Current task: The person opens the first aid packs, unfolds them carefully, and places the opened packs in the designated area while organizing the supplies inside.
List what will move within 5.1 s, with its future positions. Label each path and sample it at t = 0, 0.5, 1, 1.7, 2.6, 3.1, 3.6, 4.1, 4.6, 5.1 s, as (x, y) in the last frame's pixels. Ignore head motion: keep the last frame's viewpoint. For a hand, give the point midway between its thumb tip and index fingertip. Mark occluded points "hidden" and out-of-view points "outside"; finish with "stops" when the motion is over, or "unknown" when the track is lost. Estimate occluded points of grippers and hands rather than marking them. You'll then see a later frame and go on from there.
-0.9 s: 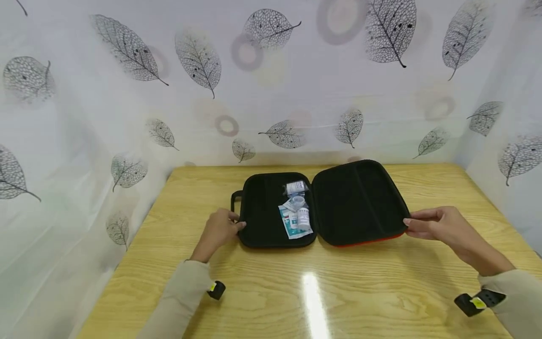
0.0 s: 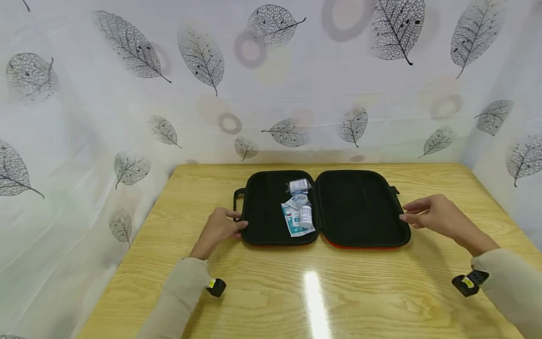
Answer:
wrapped white bandage roll: (306, 217) (306, 217) (306, 217) (305, 216) (311, 206) (329, 199) (356, 199) (372, 196) (373, 195) (365, 196)
right hand: (401, 212) (352, 198) (316, 210) (305, 216) (314, 208) (331, 200) (357, 199) (374, 197) (375, 196) (367, 197)

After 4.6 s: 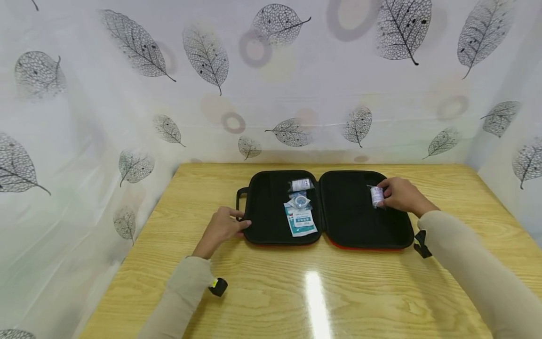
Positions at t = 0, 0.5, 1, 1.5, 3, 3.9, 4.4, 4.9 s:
wrapped white bandage roll: (377, 196) (368, 197) (364, 198) hidden (361, 198) stops
right hand: (379, 196) (370, 197) (367, 199) unknown

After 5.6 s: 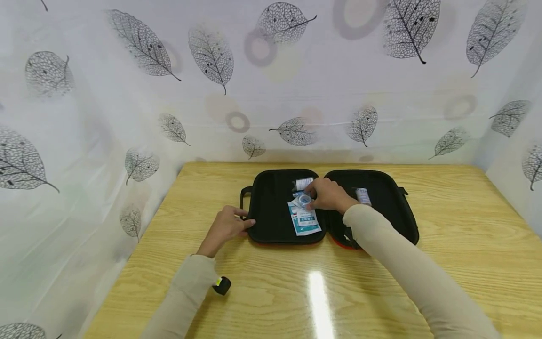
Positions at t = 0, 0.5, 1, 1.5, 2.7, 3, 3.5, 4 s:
tape roll in clear wrapper: (305, 200) (305, 201) (305, 201) (320, 192) (387, 198) stops
right hand: (305, 201) (306, 202) (307, 201) (322, 194) (389, 199) (389, 201) stops

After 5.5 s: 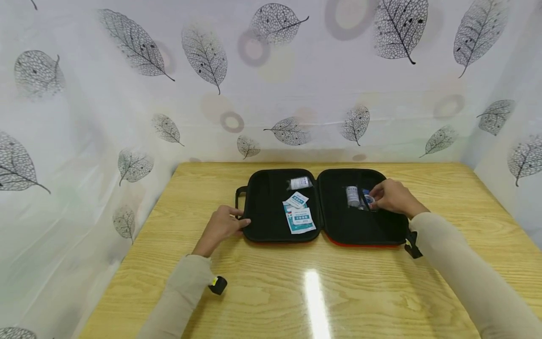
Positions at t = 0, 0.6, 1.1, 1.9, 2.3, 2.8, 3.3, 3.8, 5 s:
wrapped white bandage roll: (299, 183) (299, 183) (299, 183) (299, 183) (299, 183) (299, 183) (298, 182) (295, 185) (310, 179)
right hand: (370, 203) (368, 200) (369, 202) (347, 184) (325, 179) (308, 179) (304, 180) (302, 183) (318, 179)

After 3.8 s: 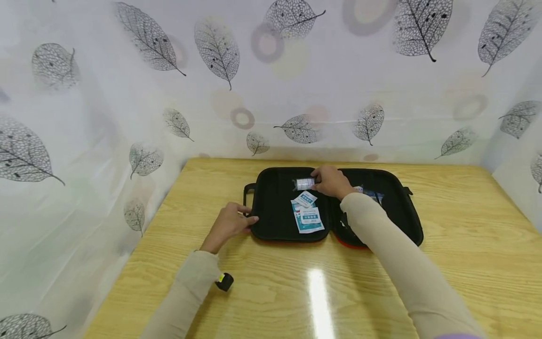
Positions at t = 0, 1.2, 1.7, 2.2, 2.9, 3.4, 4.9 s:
wrapped white bandage roll: (305, 184) (321, 178) (351, 182) (379, 191) (405, 204) (401, 209) (388, 213)
right hand: (312, 182) (328, 179) (359, 183) (387, 193) (416, 205) (411, 210) (396, 213)

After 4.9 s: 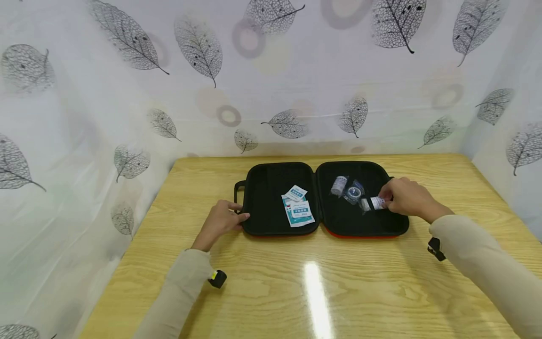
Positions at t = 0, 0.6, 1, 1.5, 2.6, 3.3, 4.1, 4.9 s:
wrapped white bandage roll: (374, 203) (371, 203) (367, 205) (360, 204) stops
small white and teal wipe packet: (300, 210) (300, 210) (300, 210) (300, 210) (300, 210) (300, 210) (302, 211) (292, 199)
left hand: (245, 211) (245, 211) (245, 211) (245, 211) (249, 205) (284, 202) (293, 207) (279, 195)
right hand: (382, 203) (382, 204) (380, 204) (375, 203) (398, 198) stops

